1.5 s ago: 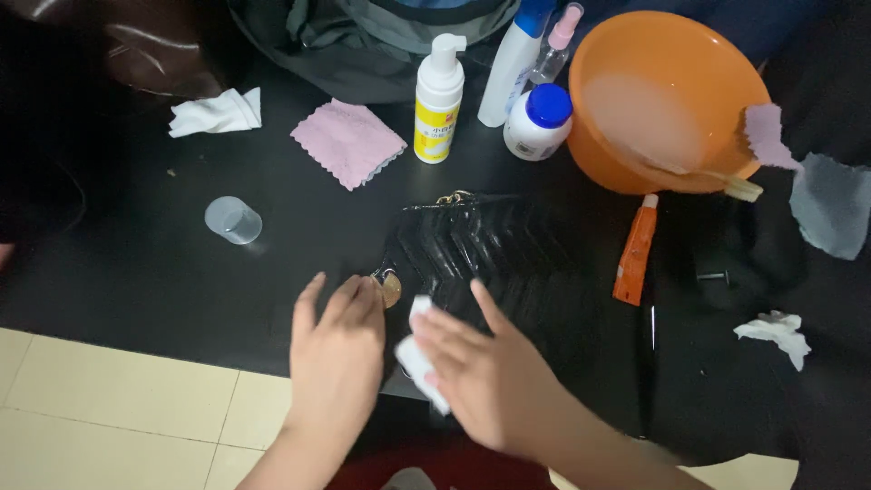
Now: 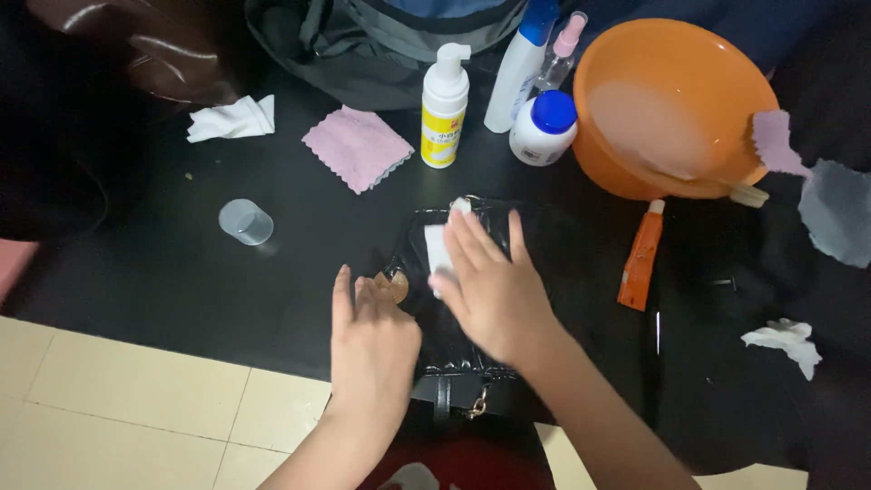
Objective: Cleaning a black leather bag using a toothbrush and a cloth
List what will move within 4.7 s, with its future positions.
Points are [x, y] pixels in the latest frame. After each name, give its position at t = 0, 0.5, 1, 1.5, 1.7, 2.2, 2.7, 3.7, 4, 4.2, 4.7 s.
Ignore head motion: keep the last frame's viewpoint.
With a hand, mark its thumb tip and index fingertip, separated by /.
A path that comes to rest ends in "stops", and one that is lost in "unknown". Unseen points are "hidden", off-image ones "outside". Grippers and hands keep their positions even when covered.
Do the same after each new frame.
folded white wipe: [445, 248] [469, 324] [475, 305] [493, 276] [497, 240] [525, 348] [560, 265] [466, 456] [364, 330] [286, 221] [359, 167]
left hand: [381, 318]/[378, 285] [376, 315]/[383, 291] [382, 314]/[380, 287] [383, 316]/[384, 292] [377, 311]/[382, 286] [378, 312]/[385, 283] [389, 321]/[382, 297] [475, 457]/[461, 427] [364, 347]/[356, 347] [281, 211]/[256, 216] [482, 307]/[477, 259]
right hand: [435, 282]/[446, 233] [450, 371]/[466, 306] [440, 358]/[483, 278] [463, 315]/[503, 249] [467, 277]/[510, 217] [503, 384]/[534, 314] [532, 288]/[577, 236] [485, 440]/[491, 424] [533, 408]/[532, 389] [591, 383]/[581, 353] [582, 359]/[586, 321]

